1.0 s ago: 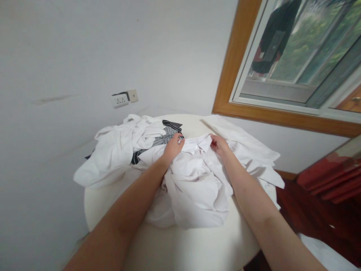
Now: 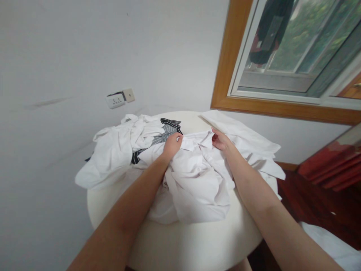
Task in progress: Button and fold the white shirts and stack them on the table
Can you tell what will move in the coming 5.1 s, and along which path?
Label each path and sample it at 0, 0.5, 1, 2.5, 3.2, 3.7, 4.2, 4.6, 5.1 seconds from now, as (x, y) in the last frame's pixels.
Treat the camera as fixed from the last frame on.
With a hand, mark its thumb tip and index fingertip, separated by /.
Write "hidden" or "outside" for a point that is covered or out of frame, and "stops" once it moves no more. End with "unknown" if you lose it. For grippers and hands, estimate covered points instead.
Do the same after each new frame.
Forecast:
left hand: (181, 137)/(184, 138) (180, 136)/(182, 136) (180, 135)/(181, 137) (184, 128)/(182, 120) (192, 163)/(194, 156) unknown
right hand: (210, 129)/(211, 130) (209, 129)/(210, 131) (209, 128)/(211, 130) (200, 130)/(199, 124) (210, 162)/(220, 167) (213, 142)/(213, 146) (228, 133)/(222, 135) (194, 163)/(191, 166) (219, 151)/(221, 158)

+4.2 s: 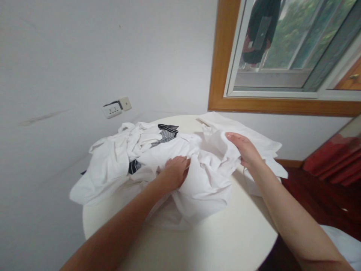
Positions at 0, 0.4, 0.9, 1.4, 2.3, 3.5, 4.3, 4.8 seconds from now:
white button-up shirt: (197, 175) (194, 179) (195, 179) (196, 176) (196, 173) (200, 169) (201, 168) (206, 171)
left hand: (187, 168)/(190, 164) (187, 165)/(184, 170) (188, 168)/(196, 164) (190, 168)/(196, 165) (187, 161)/(192, 158) (189, 164)/(195, 161) (188, 162)/(194, 159) (186, 161)/(192, 159)
right hand: (225, 136)/(220, 138) (193, 169)/(190, 172) (219, 155)/(220, 161) (218, 157)/(212, 156) (214, 146)/(215, 143) (217, 147)/(213, 144) (228, 141)/(232, 147) (239, 140)/(236, 140)

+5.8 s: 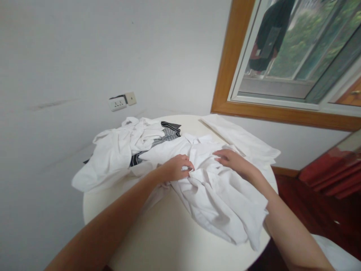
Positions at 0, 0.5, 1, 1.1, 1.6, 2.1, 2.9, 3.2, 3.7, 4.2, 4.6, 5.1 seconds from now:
white button-up shirt: (204, 176) (202, 175) (200, 169) (198, 169) (198, 167) (199, 165) (199, 156) (199, 156) (199, 153) (199, 152) (200, 159) (203, 166)
left hand: (188, 171)/(193, 171) (177, 157)/(177, 153) (176, 152)/(177, 148) (172, 149)/(173, 145) (162, 148)/(161, 145) (165, 135)/(166, 137) (182, 157)/(180, 157) (184, 169)/(176, 171) (193, 171)/(198, 153) (181, 151)/(182, 141) (182, 158)/(174, 141) (179, 212)/(192, 185)
right hand: (218, 159)/(214, 156) (214, 151)/(219, 159) (208, 152)/(209, 150) (208, 151)/(209, 150) (224, 144)/(227, 139) (226, 132)/(226, 132) (217, 150)/(222, 160) (213, 156)/(219, 164) (203, 158)/(209, 162) (224, 143)/(224, 147) (227, 157)/(224, 158) (233, 190)/(233, 193)

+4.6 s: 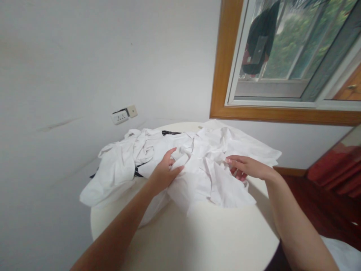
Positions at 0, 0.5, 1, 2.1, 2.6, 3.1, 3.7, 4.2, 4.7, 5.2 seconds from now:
white button-up shirt: (202, 166) (205, 172) (207, 189) (205, 198) (212, 220) (202, 207) (205, 202) (211, 212) (207, 213) (201, 202)
left hand: (184, 166)/(175, 150) (184, 221)/(195, 193) (178, 184)/(181, 164) (180, 200)/(179, 197) (171, 234)/(172, 230) outside/(177, 262) (185, 211)/(182, 198) (201, 224)/(201, 219) outside (205, 171)/(209, 165)
right hand: (228, 162)/(225, 163) (236, 195)/(236, 197) (244, 183)/(238, 165) (239, 181)/(246, 193) (257, 173)/(259, 187) (228, 255)/(242, 264) (244, 190)/(243, 196) (265, 177)/(256, 172) (249, 246)/(236, 242) (221, 168)/(216, 163)

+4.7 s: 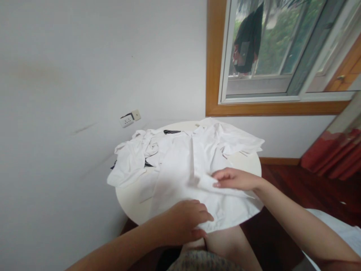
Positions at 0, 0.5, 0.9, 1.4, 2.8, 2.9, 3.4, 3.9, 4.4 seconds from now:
left hand: (210, 241)/(215, 225) (199, 156)/(202, 152) (199, 160)/(195, 152) (192, 150)/(191, 145) (192, 150)/(190, 145) (192, 150)/(190, 145) (193, 154)/(189, 148) (190, 142)/(190, 138) (191, 145)/(191, 139)
right hand: (220, 188)/(214, 190) (212, 154)/(209, 151) (210, 168)/(207, 159) (236, 139)/(239, 138) (203, 141)/(203, 138) (202, 142)/(204, 138) (202, 145)/(205, 140) (203, 143)/(203, 139) (200, 142)/(198, 140)

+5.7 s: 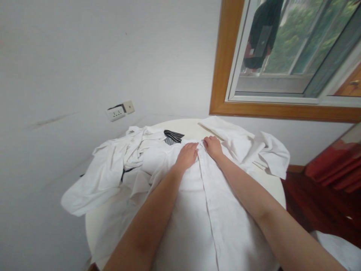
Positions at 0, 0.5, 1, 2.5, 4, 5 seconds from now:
right hand: (205, 142)/(204, 141) (201, 151)/(201, 144) (208, 153)/(203, 150) stops

